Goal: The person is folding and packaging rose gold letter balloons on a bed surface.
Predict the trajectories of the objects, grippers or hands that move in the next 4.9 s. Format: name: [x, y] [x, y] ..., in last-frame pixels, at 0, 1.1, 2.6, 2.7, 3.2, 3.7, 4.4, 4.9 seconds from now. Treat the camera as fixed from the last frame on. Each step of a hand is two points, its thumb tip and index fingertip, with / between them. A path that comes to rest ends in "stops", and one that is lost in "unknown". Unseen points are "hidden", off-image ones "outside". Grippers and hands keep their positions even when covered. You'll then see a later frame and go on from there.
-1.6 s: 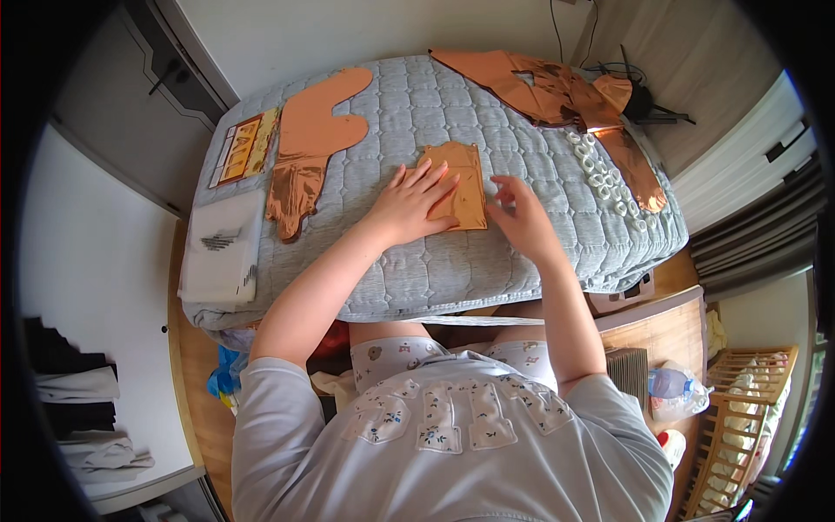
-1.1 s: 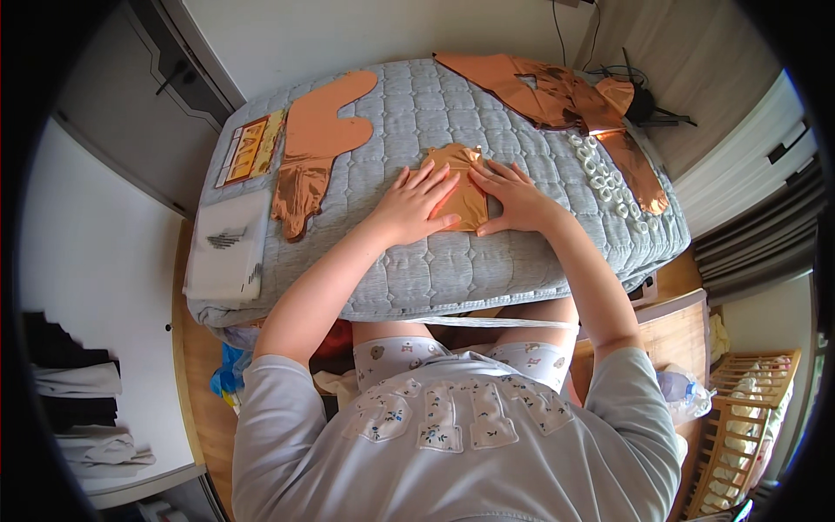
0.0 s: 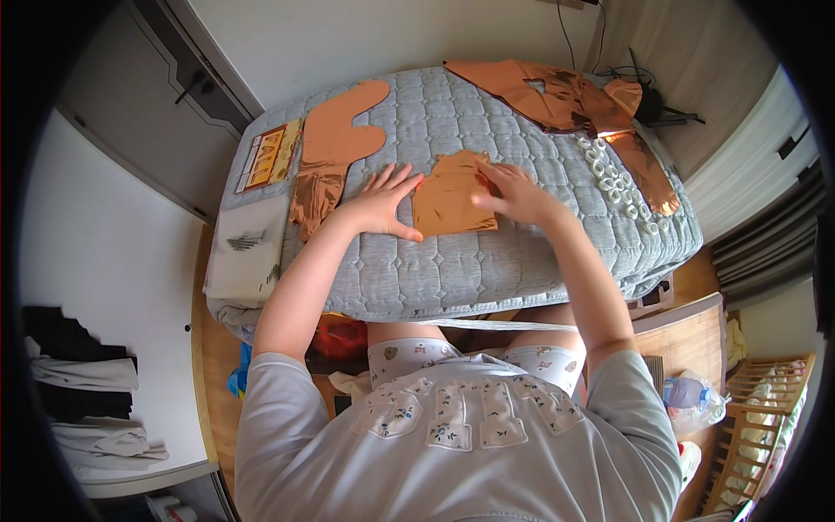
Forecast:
folded rose gold foil balloon: [454, 194] [454, 195] [457, 188] [461, 187] [462, 193] [464, 194] [439, 255] [447, 251]
left hand: [415, 244]/[420, 175] [399, 247]/[411, 230] [467, 192]/[461, 164] [465, 198]/[449, 164] [468, 208]/[448, 169] [480, 226]/[448, 168] [434, 299]/[439, 250] [431, 241]/[427, 191]
right hand: [475, 221]/[478, 166] [428, 223]/[431, 182] [434, 218]/[431, 181] [436, 218]/[432, 183] [488, 213]/[482, 180] [496, 236]/[485, 179] [489, 289]/[467, 236] [483, 245]/[486, 254]

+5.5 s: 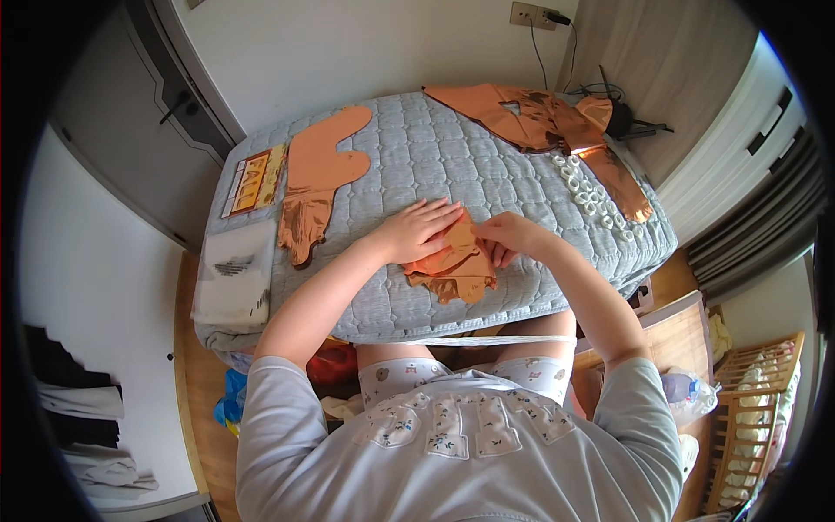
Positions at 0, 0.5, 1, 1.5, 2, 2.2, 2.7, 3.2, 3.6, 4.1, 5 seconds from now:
right hand: [474, 232]/[479, 245] [479, 224]/[467, 213] [469, 223]/[459, 212] [473, 230]/[463, 220] [474, 240]/[461, 227] [474, 243]/[462, 229] [476, 245]/[464, 231] [474, 228]/[463, 213] [472, 228]/[465, 218] [471, 231]/[463, 218] [477, 249]/[465, 231]

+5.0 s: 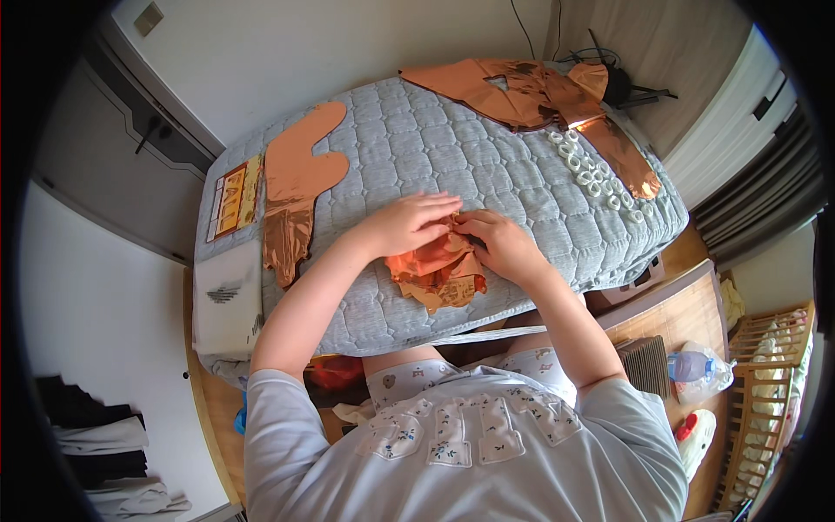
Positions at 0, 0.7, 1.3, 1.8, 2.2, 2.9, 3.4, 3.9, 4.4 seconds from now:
left hand: [440, 231]/[456, 205] [443, 251]/[461, 211] [441, 251]/[457, 209] [424, 212]/[443, 189] [431, 248]/[445, 214] [432, 254]/[437, 215] [439, 265]/[456, 228] [439, 261]/[455, 226] [439, 245]/[424, 211]
right hand: [473, 245]/[458, 228] [477, 267]/[464, 251] [466, 256]/[464, 247] [452, 236]/[461, 219] [456, 248]/[457, 225] [467, 271]/[459, 252] [460, 260]/[458, 250] [452, 274]/[455, 241] [470, 277]/[458, 267]

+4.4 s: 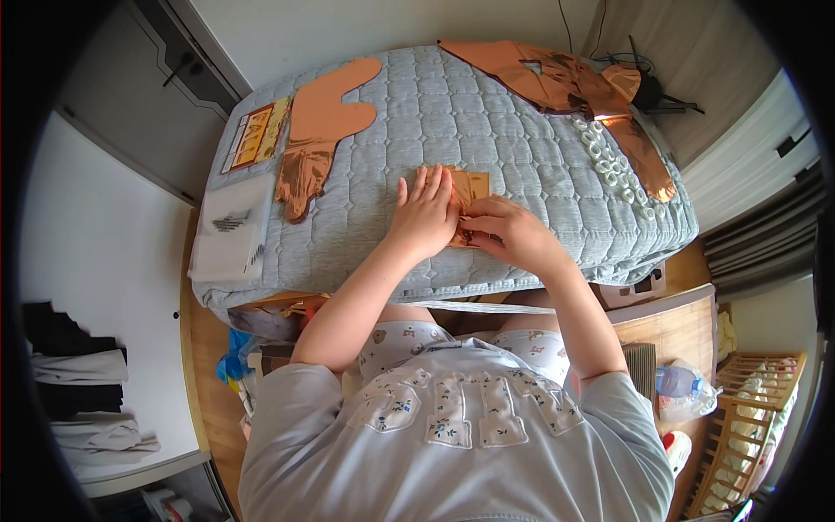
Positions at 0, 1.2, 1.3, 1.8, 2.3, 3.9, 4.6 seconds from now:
left hand: [452, 205]/[442, 171] [441, 214]/[448, 179] [441, 214]/[448, 179] [415, 239]/[449, 182] [414, 248]/[450, 184] unknown
right hand: [478, 238]/[469, 224] [462, 240]/[456, 232] [458, 231]/[453, 225] [455, 225]/[453, 219] [459, 235]/[454, 228] [446, 231]/[445, 220] [441, 250]/[438, 241]

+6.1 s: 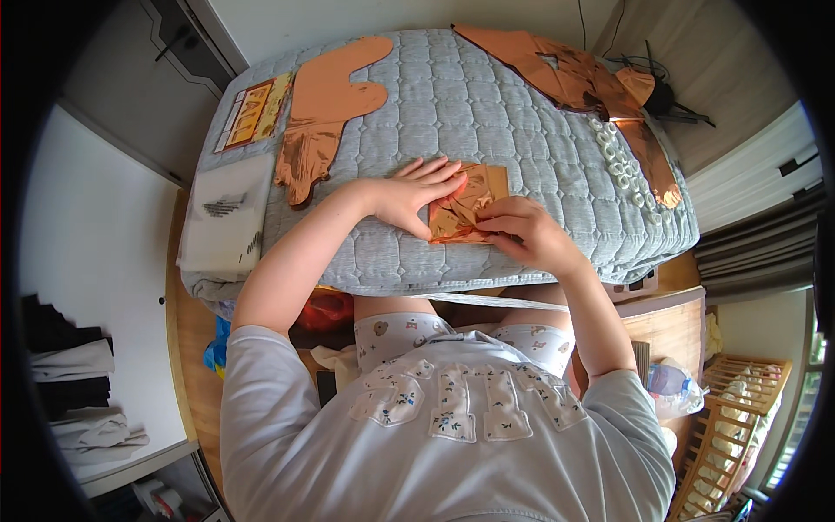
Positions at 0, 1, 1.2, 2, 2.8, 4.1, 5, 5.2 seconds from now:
folded rose gold foil balloon: [468, 204] [468, 203] [469, 203] [466, 233] [554, 219] [656, 175] [520, 164] [516, 182]
FALL printed card with gray back: [253, 114] [253, 114] [253, 114] [253, 114] [256, 108] [376, 37] [504, 187] [506, 188]
right hand: [498, 240]/[486, 225] [480, 217]/[480, 205] [501, 235]/[494, 216] [497, 275]/[477, 251] [577, 233]/[579, 225] [672, 180]/[660, 171] [542, 143]/[528, 138] [529, 160]/[524, 152]

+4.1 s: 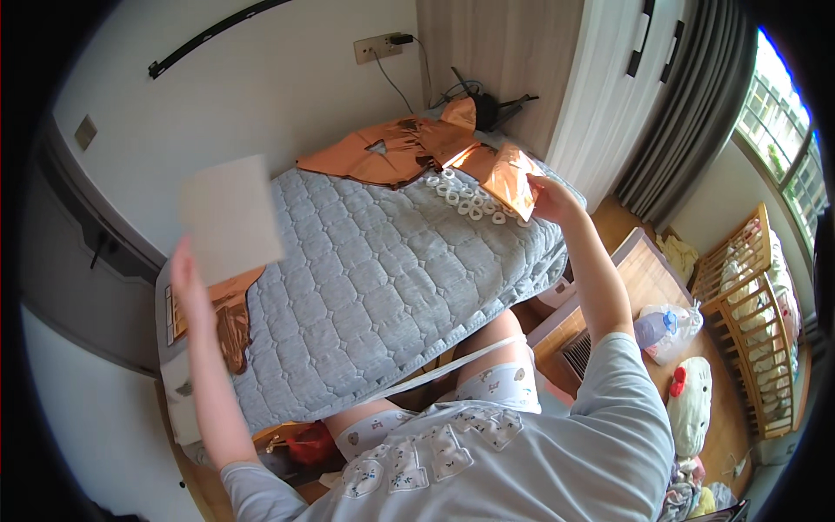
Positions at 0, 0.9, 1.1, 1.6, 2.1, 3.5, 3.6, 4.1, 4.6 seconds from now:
folded rose gold foil balloon: [513, 181] [376, 261] [390, 272] [389, 279] stops
FALL printed card with gray back: [232, 219] [372, 286] stops
left hand: [190, 255]/[188, 238] [359, 329]/[344, 299] [355, 324]/[335, 290] [392, 289]/[375, 251] [393, 291]/[378, 253] [388, 293]/[390, 262] stops
right hand: [528, 175]/[515, 174] [380, 236]/[372, 236] [387, 251]/[385, 244] [385, 260]/[390, 247] [390, 253]/[394, 233] [410, 360]/[391, 340] [402, 364]/[386, 336] [396, 361]/[385, 329] [384, 358]/[380, 323]

